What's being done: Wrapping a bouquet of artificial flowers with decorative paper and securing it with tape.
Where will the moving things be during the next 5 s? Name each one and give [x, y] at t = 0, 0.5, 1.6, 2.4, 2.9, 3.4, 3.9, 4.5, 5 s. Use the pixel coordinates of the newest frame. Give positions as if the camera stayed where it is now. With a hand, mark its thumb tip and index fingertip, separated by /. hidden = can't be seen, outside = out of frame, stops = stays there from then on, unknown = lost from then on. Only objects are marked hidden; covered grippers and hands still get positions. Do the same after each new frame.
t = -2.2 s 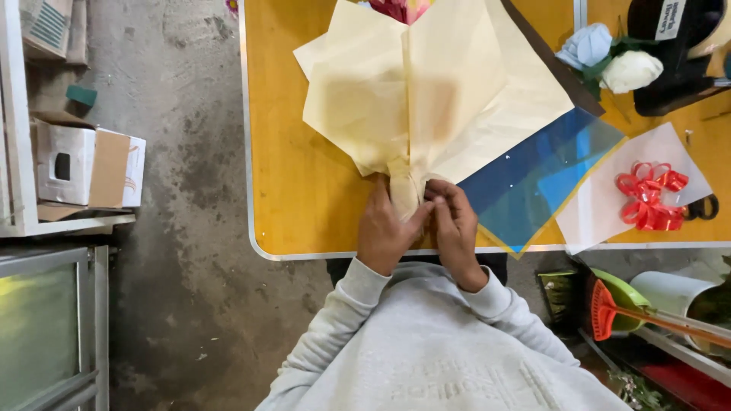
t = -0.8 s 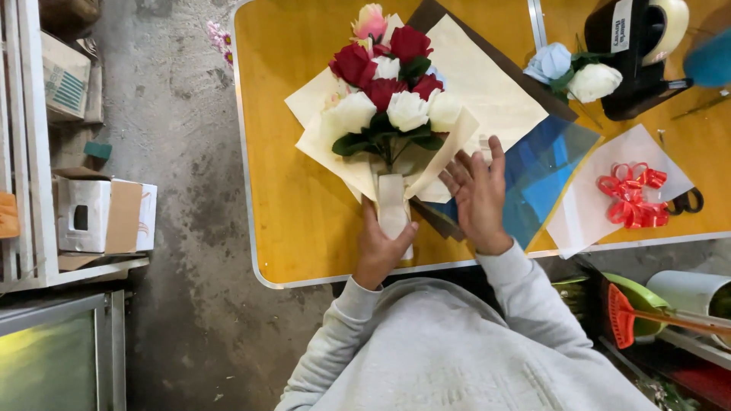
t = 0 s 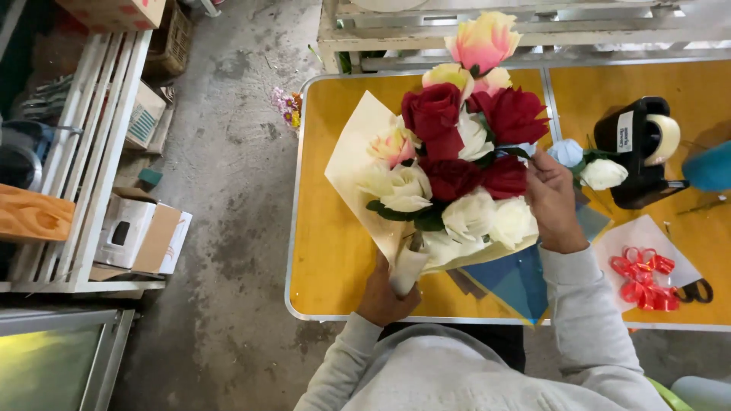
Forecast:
bouquet of artificial roses in cream wrap: [440, 166] [478, 208] [361, 144] [310, 155] [302, 153] [341, 140] [403, 148] [372, 160] [377, 162]
cream wrapping paper sheet: [363, 161] [363, 161] [363, 161] [363, 161] [474, 157] [492, 156] [510, 220] [501, 248] [497, 245]
left hand: [426, 286]/[387, 240] [404, 296]/[401, 260] [346, 263]/[312, 235] [340, 261]/[289, 244] [346, 255]/[289, 237] [369, 256]/[321, 234] [408, 248]/[369, 207] [389, 241]/[352, 209] [440, 240]/[418, 208]
right hand: [512, 162]/[512, 142] [453, 135]/[419, 82] unknown

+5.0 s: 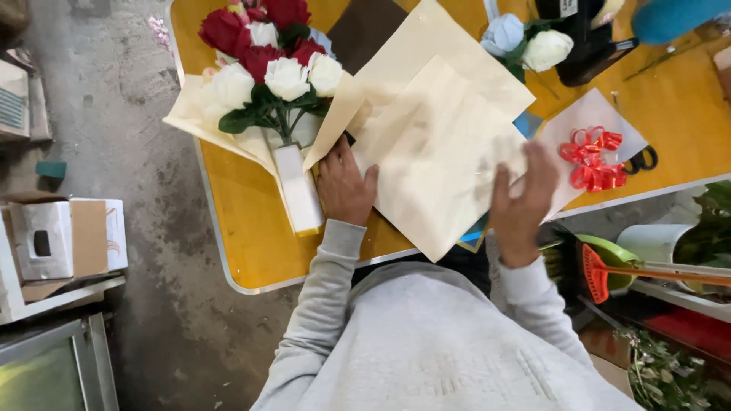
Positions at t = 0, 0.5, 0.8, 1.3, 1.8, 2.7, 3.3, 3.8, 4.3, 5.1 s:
cream wrapping paper sheet: [434, 158] [442, 145] [436, 149] [448, 150] [468, 135] [457, 168] [457, 162] [456, 149] [448, 134] [442, 128]
left hand: [376, 164]/[342, 134] [358, 155]/[356, 153] [347, 157]/[343, 146] [379, 145]/[373, 127] [505, 160]/[511, 143] [451, 86]/[437, 97] [421, 74]/[406, 64] [415, 224]/[425, 185] [447, 216]/[440, 168] [444, 214]/[437, 174]
right hand: [492, 166]/[515, 146] [411, 235]/[417, 210] [429, 253]/[420, 232] [431, 252]/[433, 247] [429, 253]/[434, 250] [494, 160]/[492, 162] [501, 156]/[503, 167] [499, 153]/[497, 162] [489, 145]/[483, 152] [439, 65]/[449, 43]

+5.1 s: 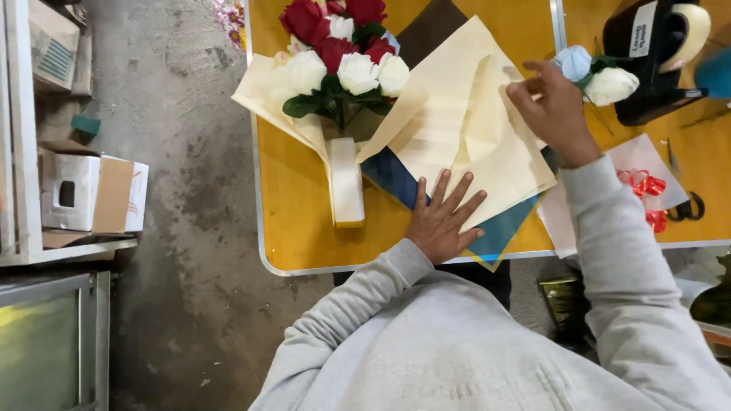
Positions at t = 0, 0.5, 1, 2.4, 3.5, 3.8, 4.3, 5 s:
bouquet of artificial roses in cream wrap: [337, 89] [337, 89] [337, 89] [337, 89] [383, 122] [391, 116] [369, 116] [379, 114]
cream wrapping paper sheet: [500, 148] [493, 141] [497, 150] [507, 140] [476, 135] [478, 133] [468, 143] [474, 135]
left hand: [484, 232]/[486, 192] [484, 231]/[487, 194] [484, 234]/[487, 193] [358, 182]/[310, 164] [427, 201]/[393, 171] [428, 202]/[393, 175] [410, 199]/[375, 173] [413, 207]/[381, 175]
right hand: [510, 88]/[522, 69] [492, 39]/[498, 25] [483, 73]/[489, 54] [466, 186]/[476, 171] [433, 179]/[457, 151] [421, 184]/[446, 158] [493, 173]/[499, 153] [441, 178]/[460, 157]

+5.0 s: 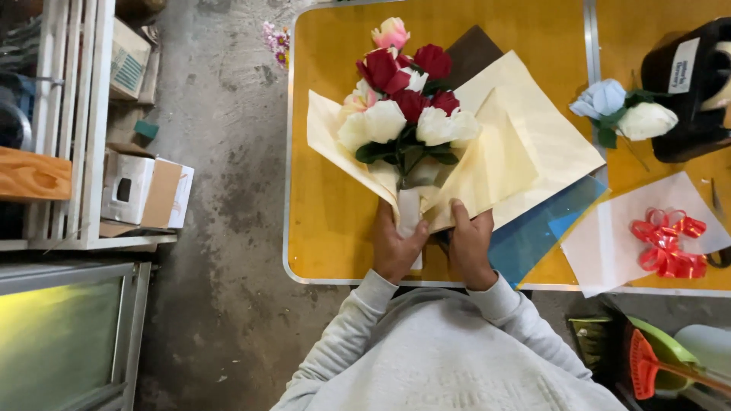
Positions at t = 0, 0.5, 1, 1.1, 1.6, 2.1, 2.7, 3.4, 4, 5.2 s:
bouquet of artificial roses in cream wrap: [400, 135] [426, 110] [391, 128] [380, 129] [360, 120] stops
cream wrapping paper sheet: [491, 160] [536, 172] [520, 176] [521, 181] [522, 185] [498, 176] [499, 189] [603, 112] [522, 212] [555, 201]
left hand: [426, 225]/[397, 192] [424, 222]/[403, 195] [410, 226]/[384, 196] [405, 220]/[374, 192] [383, 191]/[347, 170] [375, 204]/[346, 184] [442, 227]/[455, 201] [465, 173]/[475, 152] [437, 215]/[456, 198] [491, 195]/[481, 183]
right hand: [455, 199]/[476, 180] [495, 212]/[511, 196] [535, 215]/[602, 218] [544, 218]/[595, 214] [543, 205]/[558, 190] [437, 222]/[435, 192] [493, 251]/[513, 223] [642, 224]/[651, 259] [535, 275]/[528, 257] [596, 262]/[599, 255]

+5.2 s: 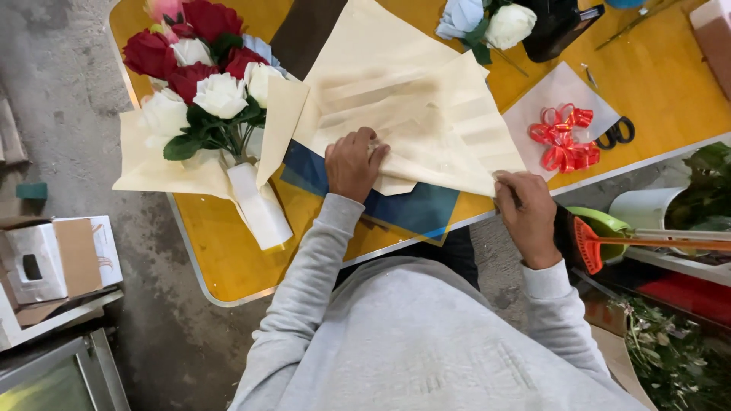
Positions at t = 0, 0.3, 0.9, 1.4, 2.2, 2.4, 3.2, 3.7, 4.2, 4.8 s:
cream wrapping paper sheet: [445, 135] [452, 129] [449, 128] [397, 130] [384, 135] [385, 135] [399, 112] [456, 123] [419, 135] [416, 94]
translucent white wrapping sheet: [554, 120] [554, 120] [554, 120] [554, 120] [469, 211] [494, 211] [535, 123] stops
left hand: [388, 147]/[374, 138] [422, 172]/[427, 156] [408, 182]/[400, 146] [399, 189]/[364, 167] [372, 159]/[385, 165] [367, 161]/[381, 166] [388, 150]/[399, 146] [427, 152]/[430, 141] [373, 169]/[373, 166] [340, 172]/[342, 162]
right hand: [498, 183]/[498, 176] [496, 181]/[495, 175] [450, 194]/[443, 179] [404, 199]/[403, 192] [487, 192]/[513, 166] [507, 193]/[518, 184] [575, 81]/[599, 60] [439, 168]/[455, 152] [467, 157]/[476, 147] [407, 149]/[419, 134]

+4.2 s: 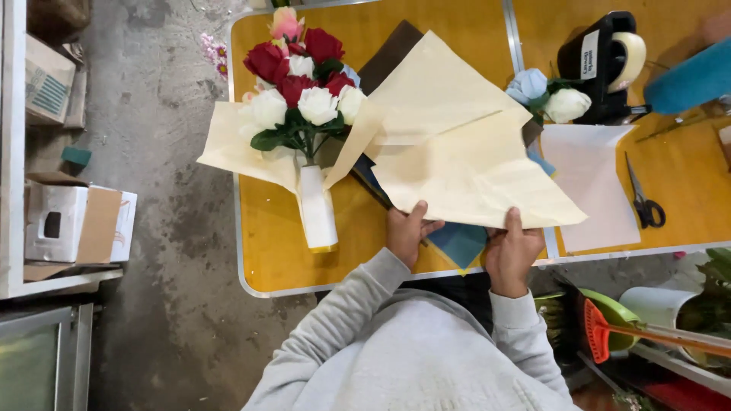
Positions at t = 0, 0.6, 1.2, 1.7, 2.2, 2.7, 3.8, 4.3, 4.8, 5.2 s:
cream wrapping paper sheet: [474, 177] [491, 138] [431, 178] [418, 173] [463, 178] [460, 186] [462, 191] [445, 184] [449, 183] [448, 193]
left hand: [426, 197]/[423, 197] [409, 189]/[409, 182] [349, 164]/[337, 121] [384, 185]/[378, 173] [433, 172]/[402, 135] [439, 210]/[450, 182] [442, 227]/[449, 182] [442, 224]/[446, 173] [442, 185]/[450, 164] [449, 177]/[451, 149]
right hand: [515, 204]/[523, 198] [470, 182]/[483, 173] [468, 232]/[454, 204] [452, 198]/[461, 187] [492, 203]/[547, 177] [497, 212]/[516, 195] [491, 197]/[532, 169] [444, 209]/[444, 201] [425, 216]/[423, 204] [450, 234]/[443, 210]

